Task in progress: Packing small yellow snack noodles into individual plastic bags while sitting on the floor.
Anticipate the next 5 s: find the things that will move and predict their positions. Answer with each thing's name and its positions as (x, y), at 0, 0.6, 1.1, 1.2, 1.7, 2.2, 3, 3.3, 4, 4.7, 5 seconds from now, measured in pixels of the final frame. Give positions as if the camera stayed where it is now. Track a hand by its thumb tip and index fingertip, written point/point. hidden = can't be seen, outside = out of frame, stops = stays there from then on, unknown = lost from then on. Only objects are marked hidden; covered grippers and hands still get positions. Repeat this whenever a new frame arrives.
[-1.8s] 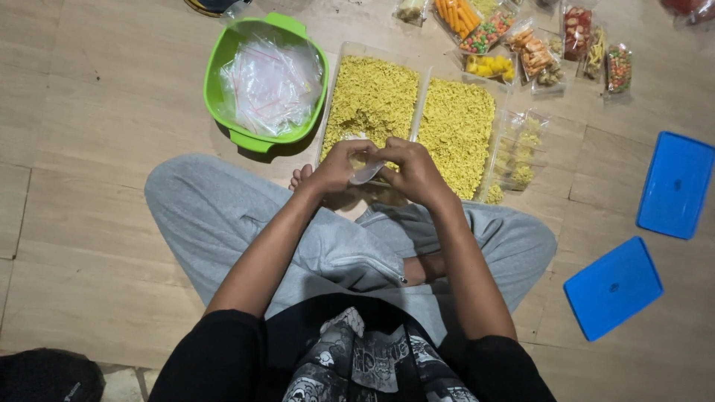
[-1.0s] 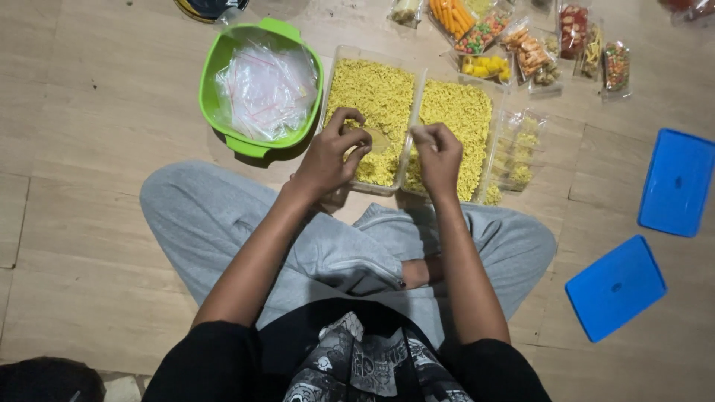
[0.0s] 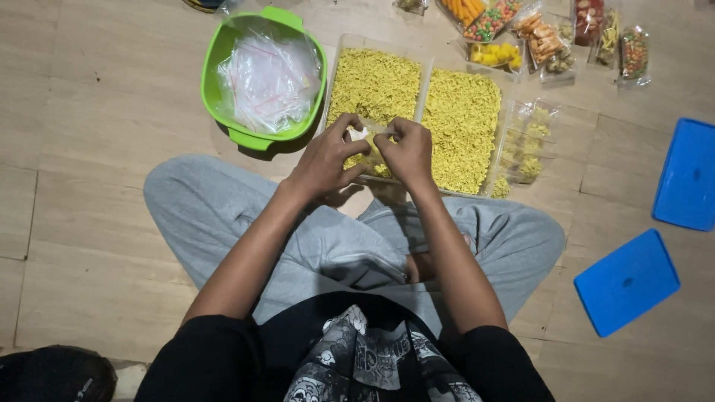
small clear plastic bag: (368, 145) (366, 142) (361, 139) (356, 138) (336, 128) (337, 125) (359, 135) (359, 128) (357, 134) (338, 116) (335, 113)
clear plastic spoon: (378, 130) (379, 122) (377, 120) (383, 116) (367, 126) (355, 134) (375, 129) (397, 113) (386, 136) (355, 141) (360, 146)
left hand: (365, 167)/(364, 154) (370, 153)/(359, 153) (358, 153)/(355, 151) (353, 152)/(349, 150) (335, 139)/(330, 136) (327, 134)/(334, 125) (354, 146)/(357, 136) (355, 136)/(357, 127) (355, 133)/(352, 136) (334, 121)/(336, 124) (331, 118)/(331, 121)
right hand: (381, 139)/(385, 141) (378, 141)/(379, 148) (370, 139)/(384, 138) (390, 127)/(392, 137) (375, 136)/(376, 132) (364, 146)/(362, 146) (393, 132)/(387, 129) (418, 119)/(412, 115) (402, 142)/(397, 140) (364, 147)/(359, 146) (375, 150)/(369, 148)

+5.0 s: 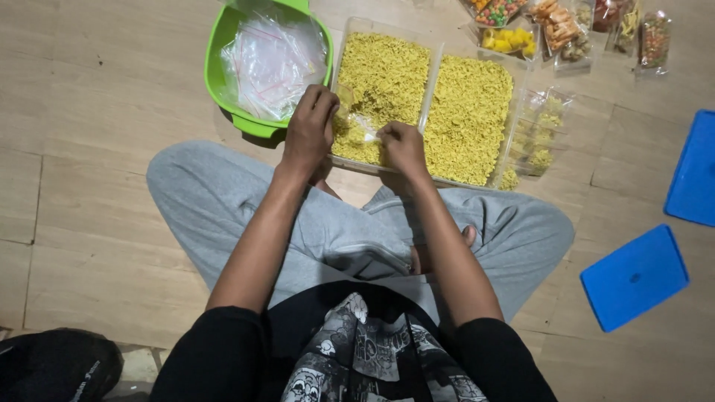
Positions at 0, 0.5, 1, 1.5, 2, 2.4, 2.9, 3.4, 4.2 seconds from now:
small clear plastic bag: (342, 98) (367, 114) (368, 114) (376, 130) (357, 112) (345, 110) (363, 137) (373, 143) (343, 112)
clear plastic spoon: (366, 133) (392, 113) (396, 100) (390, 105) (428, 105) (414, 167) (412, 176) (398, 133) (382, 125)
left hand: (338, 103)/(338, 106) (362, 123)/(359, 126) (366, 120)/(364, 122) (389, 158)/(367, 89) (382, 122)/(374, 104) (372, 113)/(360, 112) (386, 139)/(373, 131) (389, 152)/(385, 133) (371, 106)/(356, 97)
right hand: (382, 138)/(376, 135) (415, 114)/(406, 112) (422, 105)/(414, 103) (387, 123)/(387, 121) (415, 111)/(415, 120) (406, 174)/(409, 170) (412, 173)/(409, 172) (386, 149)/(394, 149) (393, 147)/(393, 133)

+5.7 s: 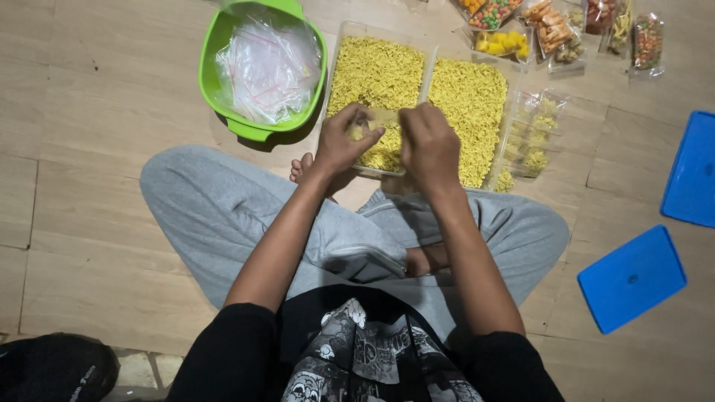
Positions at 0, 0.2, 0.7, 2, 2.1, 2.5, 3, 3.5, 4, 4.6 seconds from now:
small clear plastic bag: (360, 127) (350, 121) (325, 109) (353, 129) (359, 131) (365, 135) (341, 117) (331, 111) (320, 111) (322, 114)
clear plastic spoon: (384, 116) (403, 117) (378, 134) (389, 124) (390, 123) (393, 139) (398, 157) (381, 129) (361, 125) (358, 134)
left hand: (381, 134)/(374, 120) (377, 121)/(365, 109) (352, 102)/(335, 99) (362, 133)/(351, 123) (370, 141)/(360, 128) (380, 144)/(369, 127) (368, 113)/(353, 105) (351, 110)/(329, 95) (339, 100)/(323, 80) (345, 107)/(333, 91)
right hand: (405, 120)/(399, 119) (424, 126)/(418, 125) (392, 143)/(391, 141) (407, 128)/(402, 126) (409, 127)/(403, 124) (392, 133)/(387, 129) (414, 162)/(410, 158) (391, 136)/(390, 131) (368, 133)/(366, 132) (368, 139)/(363, 138)

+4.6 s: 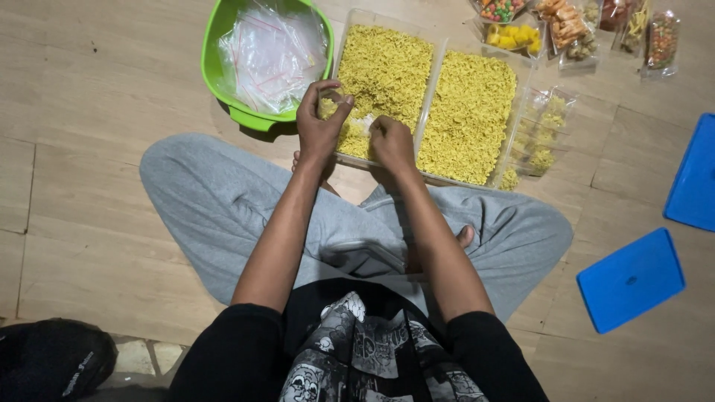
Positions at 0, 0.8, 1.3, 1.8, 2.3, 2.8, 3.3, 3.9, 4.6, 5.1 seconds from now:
small clear plastic bag: (330, 105) (357, 125) (353, 119) (333, 107) (329, 109) (334, 109) (358, 120) (358, 109) (375, 125) (377, 131)
clear plastic spoon: (364, 126) (398, 126) (403, 105) (392, 130) (371, 118) (373, 125) (387, 111) (387, 104) (392, 102) hidden
left hand: (354, 98)/(341, 82) (373, 130)/(367, 103) (377, 119)/(362, 100) (359, 95)/(342, 84) (353, 99)/(338, 89) (355, 102)/(340, 86) (362, 122)/(362, 102) (374, 126)/(362, 86) (393, 139)/(379, 104) (393, 140)/(386, 109)
right hand: (374, 132)/(369, 130) (423, 130)/(414, 127) (427, 115)/(417, 108) (406, 139)/(402, 136) (379, 124)/(373, 120) (385, 130)/(379, 126) (410, 115)/(397, 111) (404, 122)/(398, 112) (394, 119)/(397, 118) (403, 129)/(406, 127)

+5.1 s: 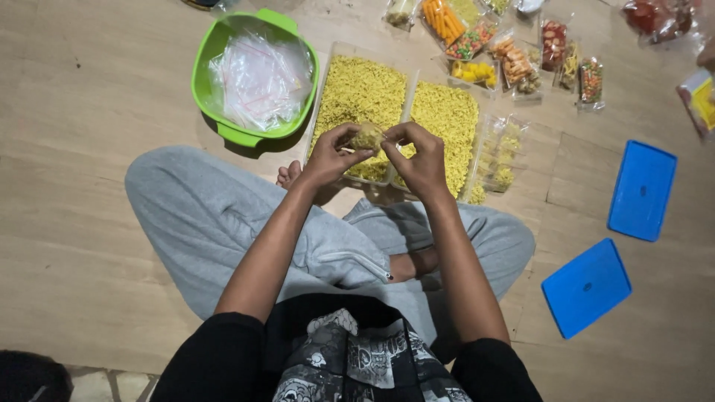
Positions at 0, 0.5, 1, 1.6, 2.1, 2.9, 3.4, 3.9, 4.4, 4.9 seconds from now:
small clear plastic bag: (365, 138) (369, 139) (371, 145) (477, 152) (514, 195) (506, 186) stops
small clear plastic bag: hidden hidden hidden hidden hidden hidden hidden (260, 84) (261, 86) (348, 175)
left hand: (374, 153)/(367, 126) (372, 156)/(367, 127) (378, 163)/(376, 139) (375, 160)/(379, 140) (366, 154)/(370, 142) (305, 103)/(310, 94) (277, 113)/(272, 81) (265, 96)/(265, 91) (279, 78)/(262, 82) (357, 157)/(349, 138)
right hand: (383, 143)/(387, 140) (382, 149)/(377, 138) (385, 146)/(382, 144) (460, 159)/(461, 152) (518, 192)/(512, 188) (519, 179)/(526, 169) (475, 178)/(475, 172) (470, 175)/(467, 170) (450, 173)/(448, 168) (355, 177)/(359, 165)

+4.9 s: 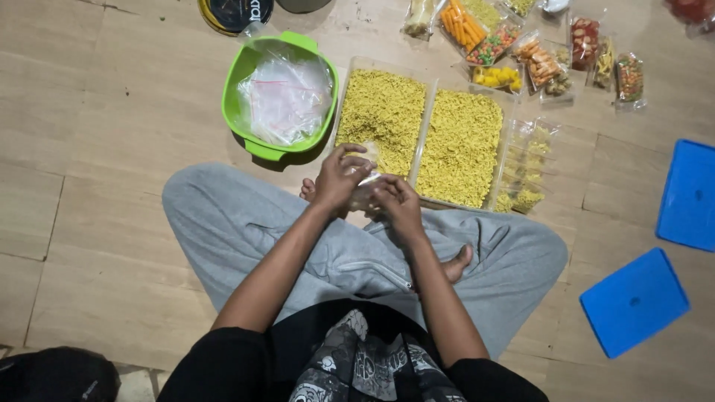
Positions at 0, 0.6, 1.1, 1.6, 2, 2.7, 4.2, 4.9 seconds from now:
small clear plastic bag: (366, 188) (369, 188) (377, 182) (376, 183) (374, 179) (378, 170) (349, 152) (339, 142)
left hand: (375, 170)/(368, 151) (373, 169)/(363, 146) (386, 182)/(386, 159) (382, 171)/(383, 158) (377, 172)/(379, 151) (381, 181)/(378, 152) (365, 157)/(355, 129) (359, 143)/(343, 121)
right hand: (374, 190)/(378, 178) (378, 186)/(384, 178) (383, 178)/(383, 174) (381, 176)/(383, 172) (383, 177)/(384, 173) (399, 161)/(393, 157) (381, 167)/(385, 161) (388, 165)/(391, 164)

